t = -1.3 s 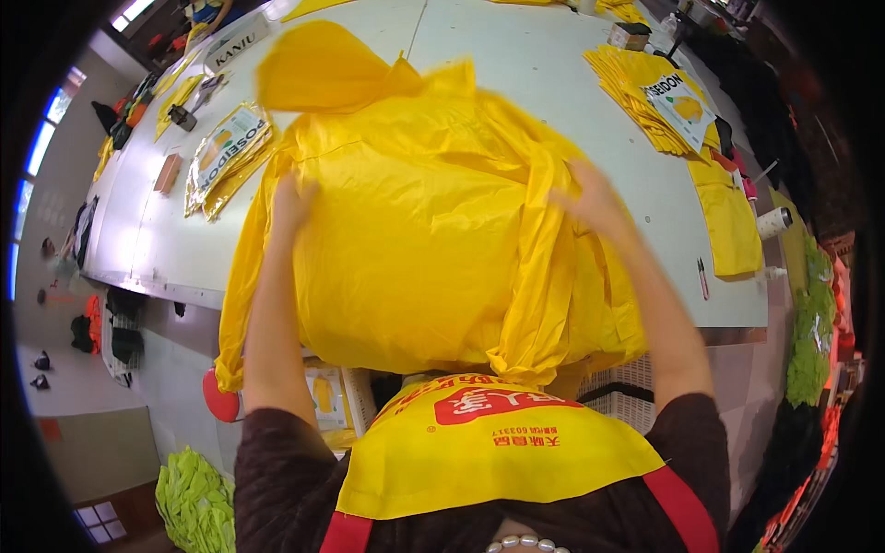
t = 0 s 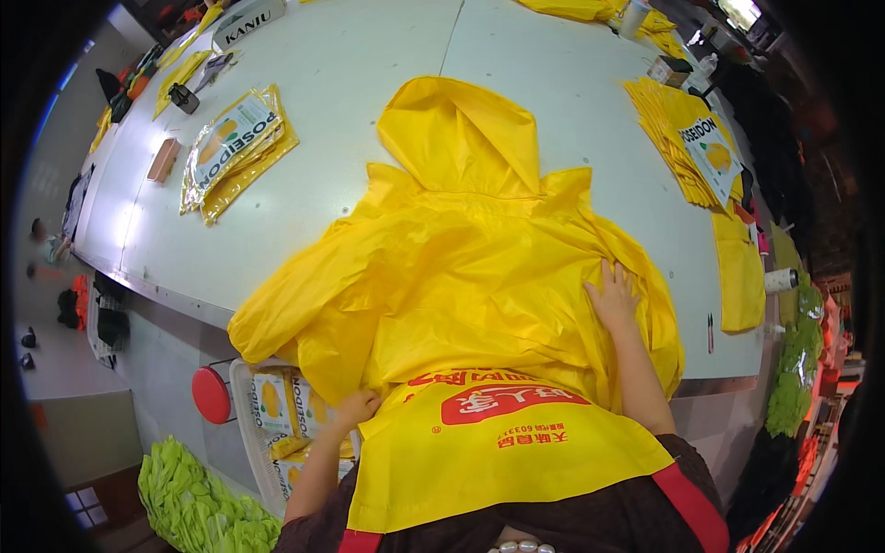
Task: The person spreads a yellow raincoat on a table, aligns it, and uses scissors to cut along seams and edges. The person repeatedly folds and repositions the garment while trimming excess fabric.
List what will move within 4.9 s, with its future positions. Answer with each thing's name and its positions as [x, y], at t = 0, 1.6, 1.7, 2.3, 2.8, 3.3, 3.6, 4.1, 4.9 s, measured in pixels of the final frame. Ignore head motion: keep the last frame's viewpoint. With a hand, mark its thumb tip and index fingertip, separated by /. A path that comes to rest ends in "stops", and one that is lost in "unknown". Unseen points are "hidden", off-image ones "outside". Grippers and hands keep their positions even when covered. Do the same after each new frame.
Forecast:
yellow raincoat: [463, 270] [484, 256] [485, 251] [491, 276] [497, 277] [502, 272] [505, 275] [508, 279] [490, 281]
small thread scissors: [711, 333] [711, 333] [711, 333] [711, 333] [711, 333] [711, 333] [711, 333] [711, 333] [548, 200]
left hand: [382, 400]/[377, 402] [493, 318]/[494, 293] [497, 314]/[498, 293] [501, 308]/[508, 325] [407, 248]/[408, 242] [428, 245]/[429, 231] [487, 306]/[483, 270] [489, 215]/[486, 202] [482, 209]/[477, 204]
right hand: [589, 287]/[606, 264] [500, 288]/[488, 277] [493, 296]/[483, 288] [481, 322]/[471, 314] [583, 286]/[575, 273] [571, 254]/[571, 239] [538, 290]/[543, 257] [706, 333]/[716, 333] [553, 211]/[546, 221]

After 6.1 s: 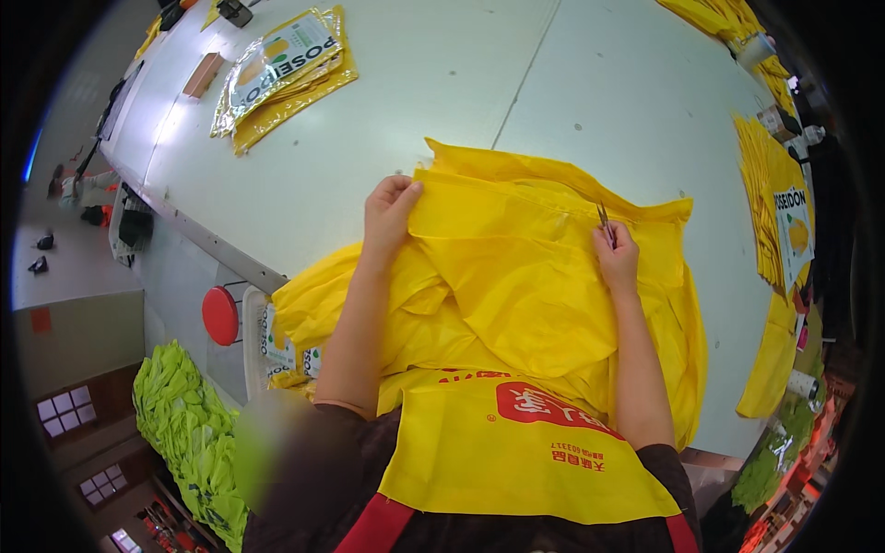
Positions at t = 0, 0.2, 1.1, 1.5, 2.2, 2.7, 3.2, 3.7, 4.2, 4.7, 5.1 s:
yellow raincoat: [505, 290] [500, 288] [567, 298] [574, 286] [539, 299] [546, 306] [551, 303] [579, 266] [557, 262] [555, 272] [553, 273]
small thread scissors: [606, 224] [605, 226] [720, 319] [720, 332] stops
left hand: [417, 185]/[418, 184] [418, 186]/[419, 180] [427, 226]/[413, 181] [585, 321]/[596, 292] [429, 219]/[417, 222] [540, 284]/[556, 265] [549, 300]/[546, 265] [539, 302]/[546, 264] [545, 293]/[543, 281] [542, 285]/[530, 279] [544, 280]/[536, 274]
right hand: [597, 232]/[601, 231] [597, 233]/[601, 232] [717, 322]/[726, 321] [636, 284]/[657, 264] [563, 290]/[570, 260] [574, 299]/[583, 266] [585, 302]/[591, 303] [540, 321]/[550, 276] [551, 315]/[556, 298] [562, 295]/[567, 285] [564, 284]/[569, 276]

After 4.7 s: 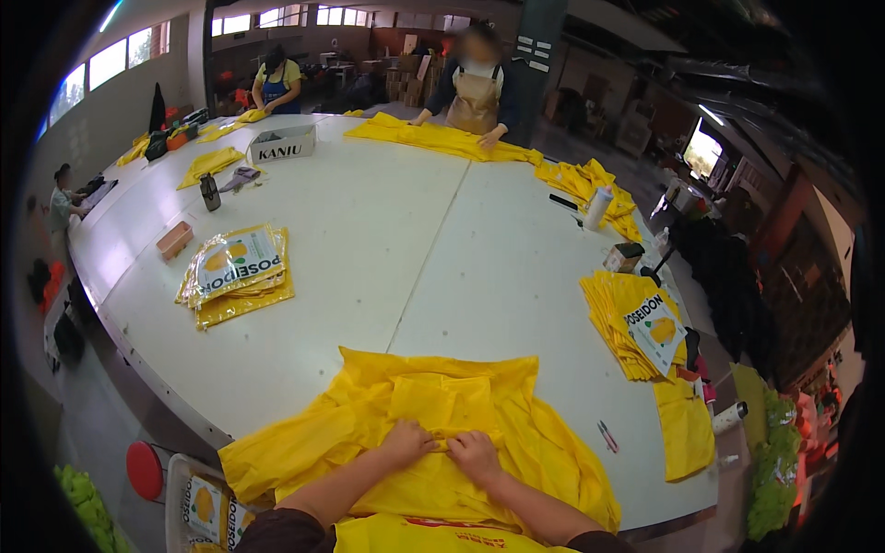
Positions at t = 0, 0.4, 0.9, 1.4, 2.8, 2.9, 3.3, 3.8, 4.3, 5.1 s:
yellow raincoat: [442, 435] [440, 436] [441, 438] [433, 449] [420, 446] [420, 445] [421, 447] [418, 444] [419, 447] [407, 444]
left hand: [435, 448]/[425, 446] [434, 443]/[427, 440] [435, 432]/[431, 424] [434, 420]/[430, 417] [409, 366]/[408, 367] [405, 364]/[402, 363] [402, 370]/[399, 367] [401, 356]/[397, 354] [386, 359]/[388, 356] [392, 355]/[391, 353]
right hand: [450, 450]/[453, 442] [450, 441]/[453, 435] [451, 426]/[453, 423] [447, 419]/[453, 416] [426, 380]/[430, 375] [427, 377]/[428, 373] [428, 385]/[417, 374] [415, 377]/[417, 372] [417, 370]/[420, 371] [391, 371]/[406, 369]

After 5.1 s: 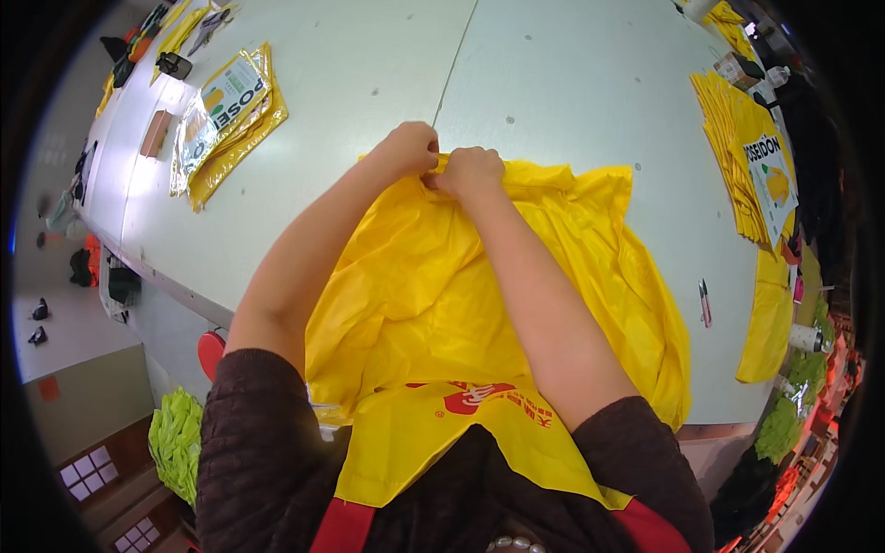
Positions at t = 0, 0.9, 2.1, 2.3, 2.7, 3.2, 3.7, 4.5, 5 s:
yellow raincoat: [463, 283] [500, 293] [520, 310] [526, 301] [520, 312] [526, 321] [530, 311] [524, 311] [516, 312]
left hand: [433, 160]/[431, 155] [508, 181]/[512, 174] [573, 227]/[566, 217] [567, 204]/[557, 207] [561, 228]/[549, 229] [580, 249]/[581, 235] [574, 233]/[574, 218] [600, 232]/[596, 227] [571, 206]/[565, 201]
right hand: [435, 180]/[457, 174] [539, 219]/[553, 216] [573, 203]/[576, 205] [575, 194]/[578, 201] [566, 202]/[571, 211] [575, 203]/[580, 209] [608, 240]/[610, 230] [606, 234]/[609, 231] [610, 224]/[613, 225]

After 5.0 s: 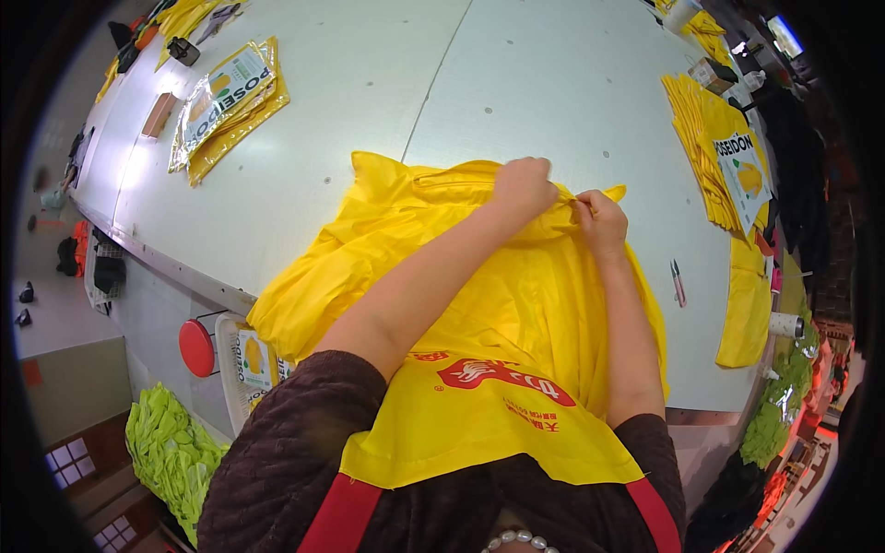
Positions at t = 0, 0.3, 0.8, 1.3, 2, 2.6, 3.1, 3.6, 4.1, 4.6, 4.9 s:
yellow raincoat: [491, 283] [473, 277] [457, 275] [437, 271] [440, 265] [433, 268] [420, 280] [407, 281] [403, 291] [397, 296] [419, 283]
small thread scissors: [678, 282] [678, 282] [678, 280] [589, 162] [427, 160] [432, 159] [444, 173] [405, 173] [317, 221] [316, 233] [366, 215]
left hand: [541, 184]/[535, 180] [413, 161]/[405, 160] [355, 210]/[347, 213] [356, 176]/[352, 163] [431, 178]/[422, 181] [395, 174]/[388, 174] [348, 218]/[345, 213] [349, 227]/[346, 220] [355, 242]/[347, 230] [358, 247]/[352, 238] [352, 236]/[343, 225]
right hand: [578, 201]/[581, 202] [566, 191]/[571, 192] [677, 293]/[685, 287] [582, 185]/[582, 181] [443, 173]/[450, 171] [447, 172]/[455, 170] [459, 180]/[465, 176] [435, 181]/[445, 182] [360, 220]/[382, 209] [360, 225]/[380, 216] [406, 222]/[427, 218]

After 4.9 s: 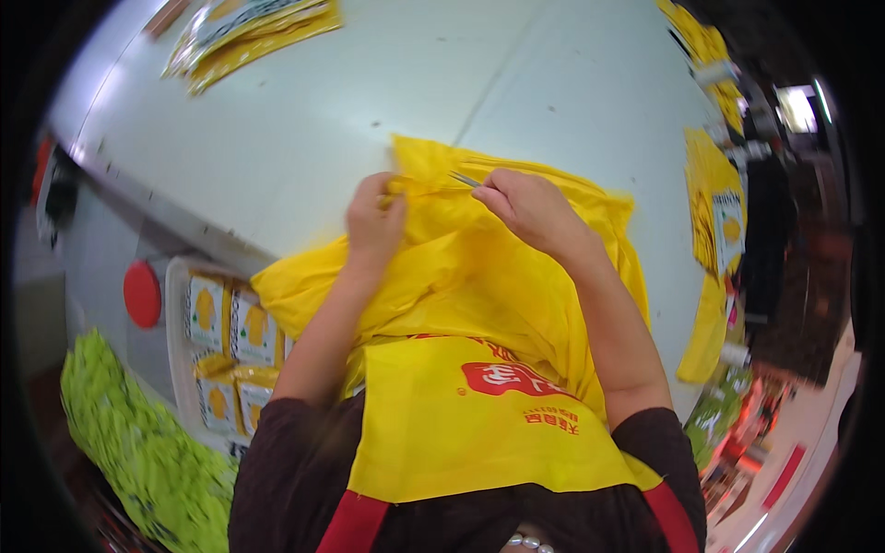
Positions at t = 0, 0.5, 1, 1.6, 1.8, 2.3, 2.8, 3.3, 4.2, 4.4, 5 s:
yellow raincoat: [470, 263] [522, 271] [522, 315] [606, 272] [617, 267] [515, 210] [502, 203] [484, 142] [481, 167] [483, 161] [463, 151]
small thread scissors: [470, 181] [640, 320] [627, 347] [593, 319] [578, 307] [528, 269] [510, 218] [451, 139] [498, 102] [500, 107] [453, 186]
left hand: [401, 196]/[394, 181] [338, 258]/[334, 235] [306, 314]/[307, 289] unknown
right hand: [484, 198]/[499, 198] [624, 315]/[637, 317] [608, 360]/[615, 344] [856, 267]/[852, 264] [823, 209]/[816, 210] [524, 277]/[535, 256] [510, 225]/[510, 214] [450, 145]/[455, 133] [481, 111]/[482, 117] [479, 116]/[480, 122] [445, 191]/[450, 185]

